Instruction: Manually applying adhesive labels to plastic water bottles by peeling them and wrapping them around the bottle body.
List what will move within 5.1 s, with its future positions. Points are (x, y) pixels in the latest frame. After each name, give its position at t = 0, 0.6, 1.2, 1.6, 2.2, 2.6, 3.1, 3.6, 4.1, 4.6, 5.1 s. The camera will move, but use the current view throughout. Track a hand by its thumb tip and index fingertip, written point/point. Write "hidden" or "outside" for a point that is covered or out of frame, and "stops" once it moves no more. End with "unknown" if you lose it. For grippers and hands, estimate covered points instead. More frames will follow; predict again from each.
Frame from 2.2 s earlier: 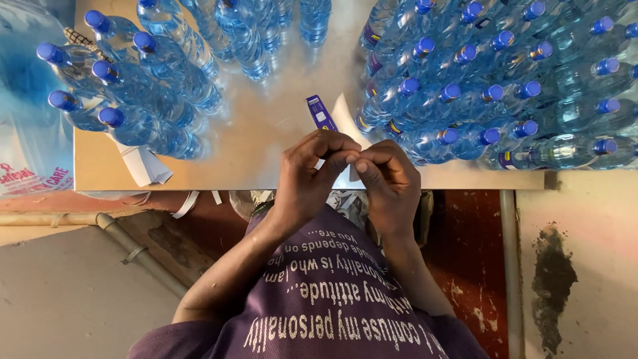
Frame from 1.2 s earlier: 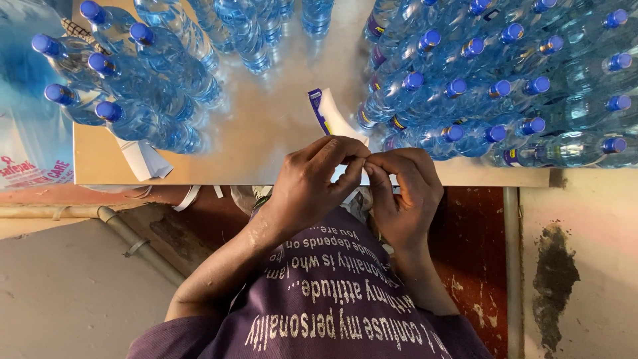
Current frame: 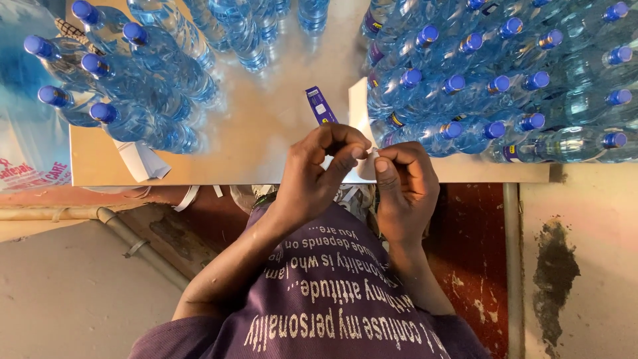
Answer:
purple adhesive label: (361, 115) (346, 125) (404, 147) (392, 161) (430, 172) (562, 177) (310, 138) (356, 115) (307, 142) (271, 156) (271, 161)
white backing paper strip: hidden hidden (325, 153) (312, 117) (362, 203) (353, 208) hidden hidden hidden hidden hidden
clear water bottle with blue cap: (245, 33) (245, 33) (245, 33) (245, 33) (245, 33) (245, 33) (245, 33) (245, 33) (248, 64) (274, 120) (281, 124)
left hand: (361, 146)/(362, 144) (356, 144)/(360, 145) (284, 134)/(274, 112) (376, 213)/(399, 119) (385, 180)/(387, 170) (337, 209)/(339, 189) (329, 145)/(340, 126) (267, 70)/(226, 43) (273, 91)/(257, 85) (282, 170)/(264, 152) (257, 152)/(257, 155)
right hand: (383, 155)/(378, 157) (391, 157)/(384, 161) (460, 148)/(453, 146) (431, 152)/(430, 149) (492, 167)/(494, 161) (636, 208)/(621, 189) (345, 192)/(348, 175) (397, 154)/(418, 136) (346, 161)/(357, 156) (309, 151)/(309, 154) (305, 150)/(305, 161)

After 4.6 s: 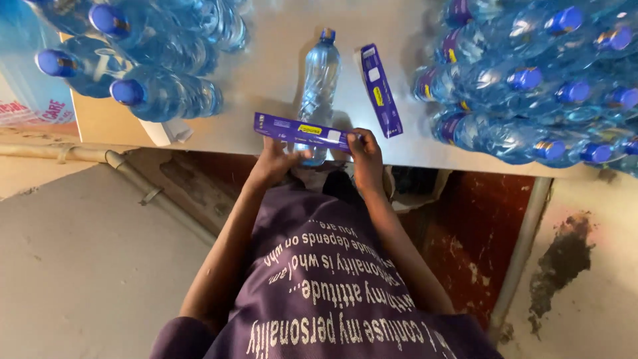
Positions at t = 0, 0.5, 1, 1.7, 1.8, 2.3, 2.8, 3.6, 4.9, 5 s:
purple adhesive label: (307, 131) (307, 137) (307, 135) (305, 136) (303, 138) (290, 139) (315, 144) (344, 166) hidden hidden
clear water bottle with blue cap: (319, 95) (324, 95) (324, 95) (316, 98) (312, 99) (301, 101) (322, 106) (381, 128) (488, 187) (488, 187)
stack of purple labels: (380, 90) (380, 90) (380, 90) (380, 90) (380, 90) (380, 90) (380, 90) (380, 90) (381, 103) (380, 108)
left hand: (321, 153)/(301, 128) (293, 127)/(292, 130) (297, 125)/(295, 128) (292, 124)/(291, 129) (290, 128)/(292, 131) (270, 130)/(281, 136) (310, 126)/(302, 126) (364, 191)/(351, 135) (364, 106)/(346, 85) (352, 101)/(333, 84)
right hand: (353, 132)/(349, 132) (347, 129)/(342, 137) (350, 129)/(343, 137) (331, 127)/(324, 127) (330, 127)/(322, 130) (315, 157)/(310, 146) (341, 89)/(320, 86) (393, 144)/(372, 103) (391, 127)/(385, 138) (396, 132)/(394, 122)

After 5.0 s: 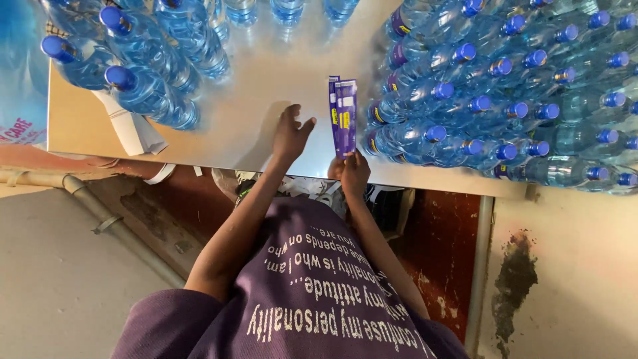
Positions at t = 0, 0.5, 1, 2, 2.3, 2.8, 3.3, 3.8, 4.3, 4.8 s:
purple adhesive label: (346, 118) (345, 119) (349, 121) (371, 148) (382, 126) (406, 136) (363, 161) (362, 185) (345, 162) (340, 156)
left hand: (314, 119)/(298, 106) (332, 103)/(324, 102) (343, 100)/(354, 100) (379, 134)/(378, 120) (379, 138)/(368, 122) (315, 117)/(307, 111) (389, 150)/(388, 140) (317, 103)/(321, 104) (363, 151)/(346, 112) (370, 155)/(368, 143)
right hand: (353, 149)/(352, 143) (357, 157)/(354, 149) (348, 168)/(333, 173) (380, 150)/(379, 149) (381, 136)/(374, 147) (429, 152)/(431, 152) (399, 159)/(389, 151) (405, 156)/(387, 157) (360, 171)/(372, 131) (377, 150)/(372, 150)

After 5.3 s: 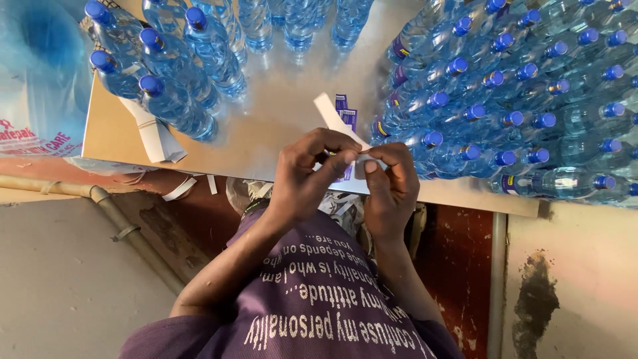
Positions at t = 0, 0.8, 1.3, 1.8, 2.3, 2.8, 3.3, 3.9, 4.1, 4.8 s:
purple adhesive label: (341, 128) (403, 147) (472, 128) (399, 93) (374, 127) (313, 150) (282, 162) (275, 163) stops
white backing paper strip: hidden (373, 167) (329, 161) hidden hidden hidden hidden hidden hidden hidden
clear water bottle with blue cap: (301, 23) (301, 23) (301, 23) (301, 23) (306, 13) (290, 136) (292, 121) (290, 122) (290, 122) (288, 131)
left hand: (354, 154)/(354, 151) (387, 185)/(386, 172) (308, 183)/(301, 185) (331, 125)/(329, 104) (324, 8)/outside (308, 128)/(285, 125) (294, 184)/(286, 154) (270, 141)/(265, 150) (272, 137)/(265, 147) (268, 145)/(262, 157)
right hand: (373, 155)/(367, 155) (436, 147)/(429, 141) (549, 164)/(530, 161) (423, 157)/(420, 147) (387, 163)/(405, 144) (356, 162)/(353, 161) (322, 160)/(317, 160) (310, 165)/(309, 169) (310, 162)/(309, 167) (301, 160)/(299, 164)

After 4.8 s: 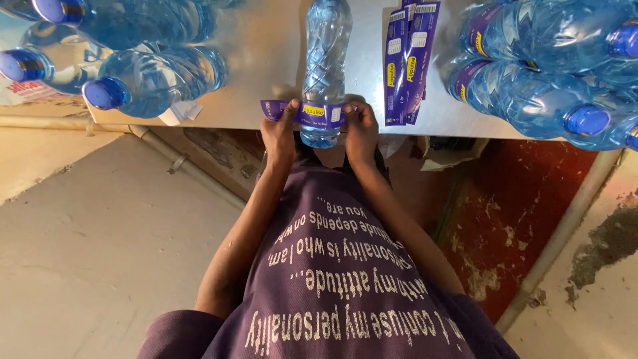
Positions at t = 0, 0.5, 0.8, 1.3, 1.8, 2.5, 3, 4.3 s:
purple adhesive label: (313, 113) (307, 116) (305, 112) (315, 121) (334, 150) (417, 134) (459, 126) hidden
clear water bottle with blue cap: (325, 68) (307, 74) (304, 75) (319, 93) (377, 160) (518, 212) (545, 239) (545, 239)
purple adhesive label: hidden hidden hidden hidden hidden (412, 60) (412, 60) (427, 157)
left hand: (300, 94)/(294, 109) (288, 104)/(294, 110) (287, 103)/(292, 111) (291, 111)/(291, 111) (340, 159)/(315, 112) (448, 158)/(470, 118) (392, 67)/(376, 61) (427, 166)/(425, 152)
right hand: (346, 103)/(344, 105) (332, 99)/(324, 102) (333, 87)/(325, 82) (328, 57)/(317, 48) (363, 92)/(384, 39) (468, 162)/(525, 162) (451, 158)/(484, 151) (465, 173)/(457, 162)

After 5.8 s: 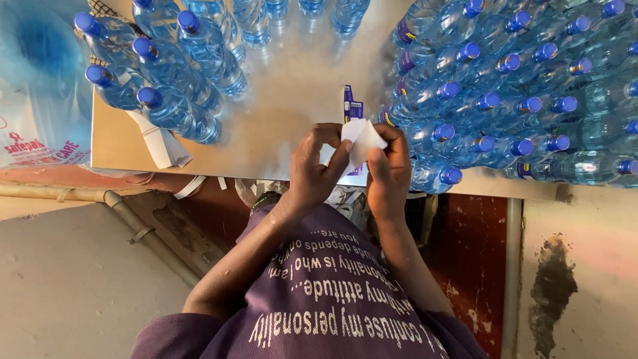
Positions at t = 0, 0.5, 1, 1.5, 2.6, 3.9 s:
purple adhesive label: (359, 142) (356, 161) (358, 163) (363, 168) stops
left hand: (350, 142)/(339, 144) (359, 148)/(363, 141) (354, 152)/(357, 155) (358, 156)/(361, 157) (361, 157)/(363, 147) (354, 157)/(358, 155)
right hand: (376, 151)/(373, 128) (375, 147)/(370, 148) (366, 153)/(363, 155) (372, 154)/(368, 160) (375, 155)/(371, 155) (370, 154)/(367, 154)

